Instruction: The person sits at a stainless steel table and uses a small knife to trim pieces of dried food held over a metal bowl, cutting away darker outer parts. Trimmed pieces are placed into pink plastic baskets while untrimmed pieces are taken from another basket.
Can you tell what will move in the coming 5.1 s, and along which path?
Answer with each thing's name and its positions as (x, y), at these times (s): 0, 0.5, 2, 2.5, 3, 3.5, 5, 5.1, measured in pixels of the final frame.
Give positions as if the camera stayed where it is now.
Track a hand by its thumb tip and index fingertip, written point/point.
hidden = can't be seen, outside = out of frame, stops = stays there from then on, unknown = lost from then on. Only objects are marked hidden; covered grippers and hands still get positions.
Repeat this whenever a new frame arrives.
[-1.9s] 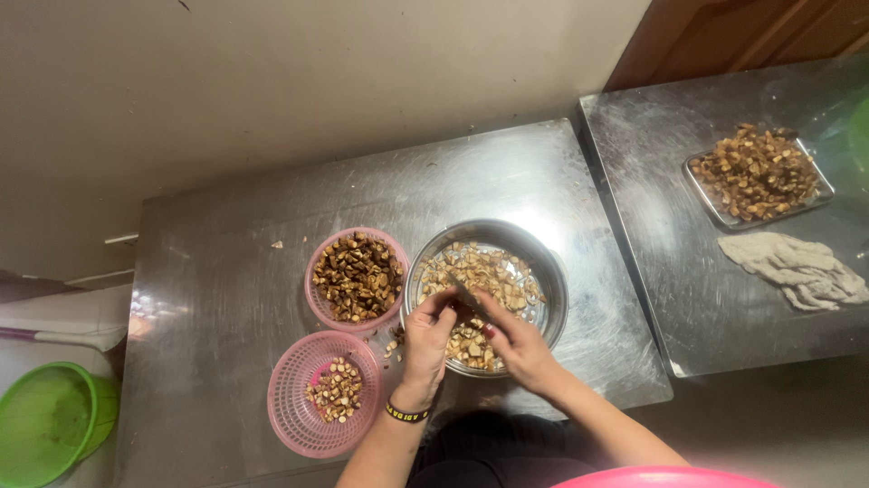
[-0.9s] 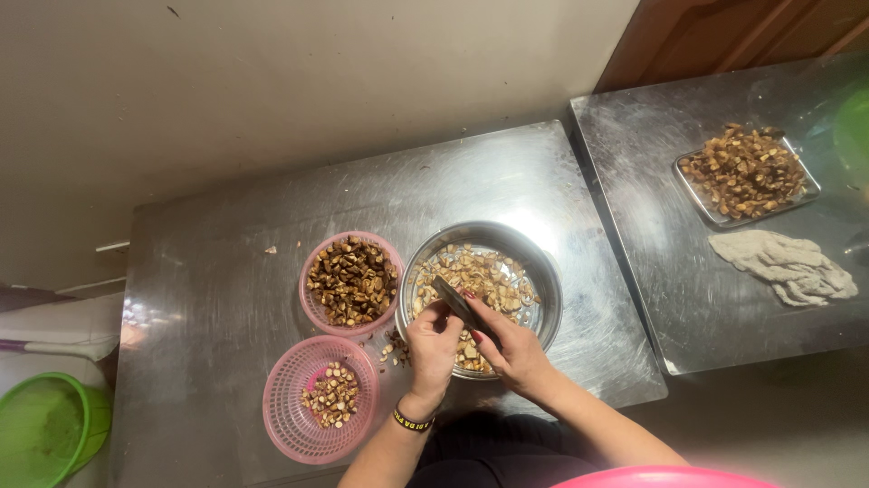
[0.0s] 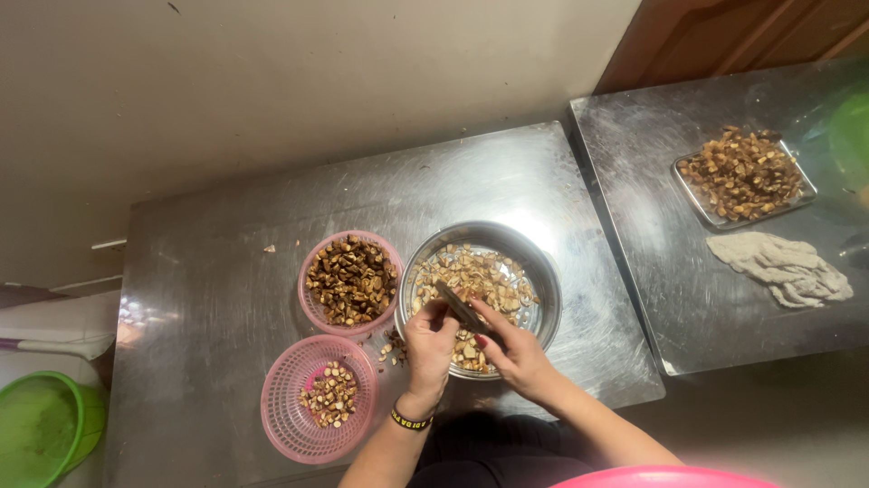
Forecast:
small knife: (479, 327) (504, 319) (479, 319) (504, 329) (492, 323) (479, 324) (508, 339) (506, 323)
small piece of dried food: (452, 310) (460, 295) (459, 310) (464, 291) (456, 298) (456, 311) (467, 302) (469, 300)
right hand: (480, 340)/(477, 299) (504, 303)/(488, 287) (478, 333)/(478, 300) (499, 314)/(486, 290) (489, 329)/(481, 293) (480, 337)/(477, 299) (492, 321)/(473, 302) (507, 311)/(484, 298)

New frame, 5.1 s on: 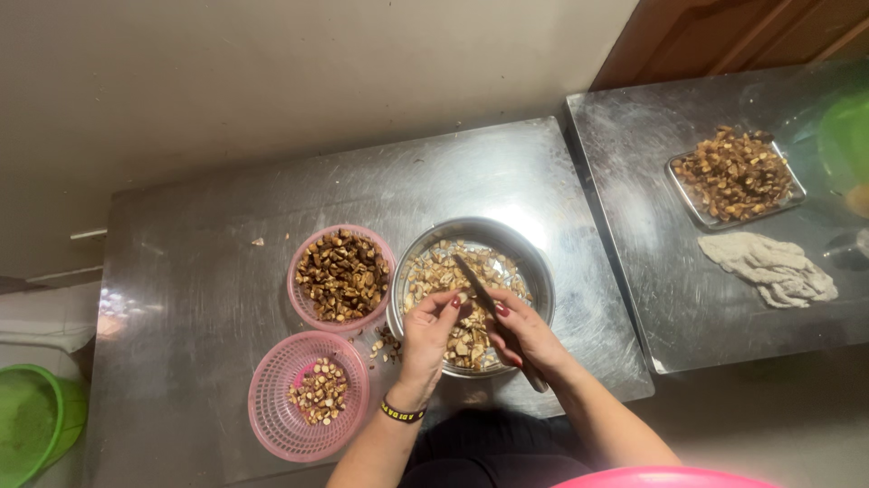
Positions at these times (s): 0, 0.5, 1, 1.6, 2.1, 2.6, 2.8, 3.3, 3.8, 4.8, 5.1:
small knife: (498, 320) (474, 320) (498, 314) (473, 317) (491, 317) (476, 316) (482, 314) (516, 327) (521, 322) (472, 324) (477, 340)
small brown piece of dried food: hidden hidden hidden hidden hidden hidden hidden hidden hidden (406, 276) (436, 288)
left hand: (456, 301)/(460, 290) (455, 301)/(461, 289) (451, 297)/(457, 287) (452, 302)/(459, 293) (452, 298)/(457, 290) (457, 302)/(466, 294) (465, 306)/(471, 296) (472, 298)/(473, 288) (412, 278)/(413, 264) (394, 287)/(405, 268) (425, 304)/(432, 281)
right hand: (500, 308)/(477, 294) (475, 332)/(468, 293) (499, 303)/(484, 282) (474, 331)/(469, 295) (487, 320)/(479, 283) (477, 329)/(475, 295) (483, 322)/(477, 294) (504, 304)/(493, 281) (510, 305)/(505, 273) (468, 328)/(456, 293) (470, 326)/(452, 294)

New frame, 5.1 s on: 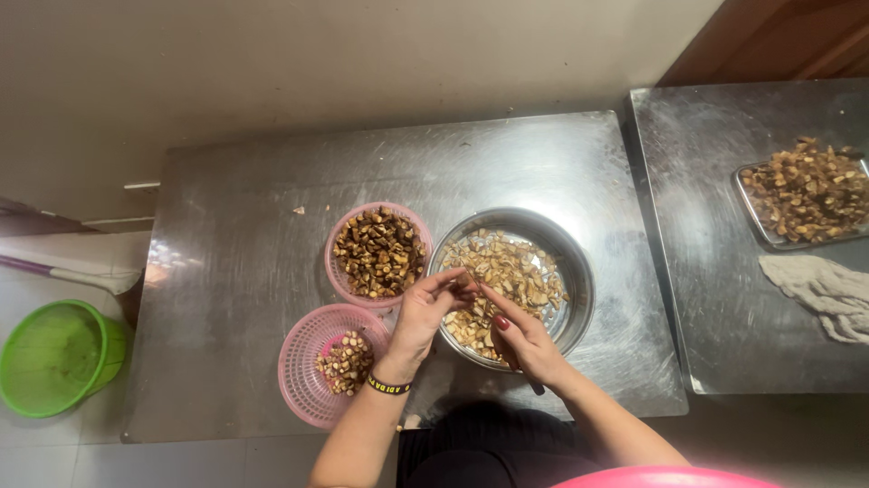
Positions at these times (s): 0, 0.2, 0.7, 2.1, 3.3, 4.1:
small knife: (505, 335) (496, 337) (478, 378) (456, 348) (484, 319) (489, 320)
small brown piece of dried food: (468, 277) (464, 296) (444, 350) (437, 371) (464, 301) (464, 306)
left hand: (455, 291)/(464, 270) (459, 312)/(466, 287) (446, 361)/(453, 341) (430, 372)/(436, 361) (471, 297)/(477, 276) (473, 298)/(479, 276)
right hand: (499, 319)/(485, 285) (497, 328)/(476, 296) (486, 385)/(461, 350) (461, 353)/(446, 337) (487, 333)/(484, 291) (494, 336)/(489, 294)

